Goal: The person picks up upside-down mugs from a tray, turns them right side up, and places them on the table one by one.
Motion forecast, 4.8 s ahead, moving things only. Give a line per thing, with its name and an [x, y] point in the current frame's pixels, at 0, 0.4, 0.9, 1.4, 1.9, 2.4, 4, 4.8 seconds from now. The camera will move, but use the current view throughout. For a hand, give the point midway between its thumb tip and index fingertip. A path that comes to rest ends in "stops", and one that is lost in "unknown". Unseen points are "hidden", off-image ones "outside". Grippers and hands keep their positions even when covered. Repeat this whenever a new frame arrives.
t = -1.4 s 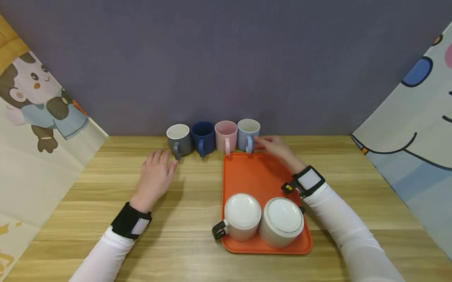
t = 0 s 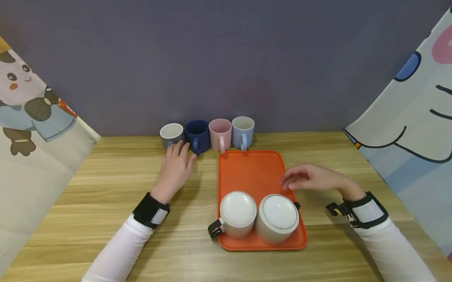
white ribbed mug with black rim and handle: [277, 219] [277, 219] [277, 219] [277, 221] [277, 221] [277, 221] [281, 182] [271, 166]
right hand: [289, 188] [297, 204] [297, 210] [299, 214] [300, 217] [300, 216] [303, 178] [287, 162]

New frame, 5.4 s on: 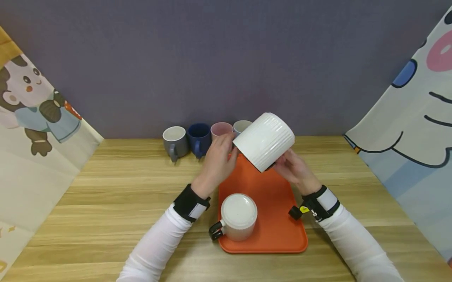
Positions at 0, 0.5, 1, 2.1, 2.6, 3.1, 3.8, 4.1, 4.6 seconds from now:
white ribbed mug with black rim and handle: [264, 142] [263, 125] [260, 113] [249, 116] [242, 118] [243, 121] [247, 120] [255, 118] hidden
left hand: [239, 142] [245, 144] [252, 143] [246, 140] [243, 139] [243, 140] [247, 134] [255, 130] unknown
right hand: [285, 150] [281, 139] [276, 132] [259, 136] [250, 138] [246, 141] [252, 142] [269, 142] unknown

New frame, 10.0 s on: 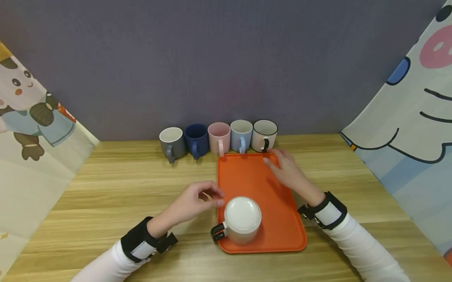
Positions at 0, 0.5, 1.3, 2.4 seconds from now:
left hand: [225, 203] [223, 233] [227, 236] unknown
right hand: [269, 155] [260, 155] [256, 159] unknown

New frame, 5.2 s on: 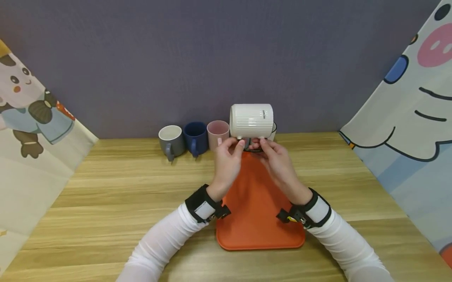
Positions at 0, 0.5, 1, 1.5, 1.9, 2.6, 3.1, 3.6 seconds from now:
white ribbed mug with black handle and small logo: [251, 121] [253, 121] [260, 116] [284, 112] [297, 115] [294, 125] [290, 131] hidden
left hand: [247, 141] [251, 143] [249, 147] [234, 150] [222, 154] [205, 157] [195, 157] unknown
right hand: [259, 141] [268, 140] [279, 135] [296, 127] [304, 127] [300, 132] [296, 136] unknown

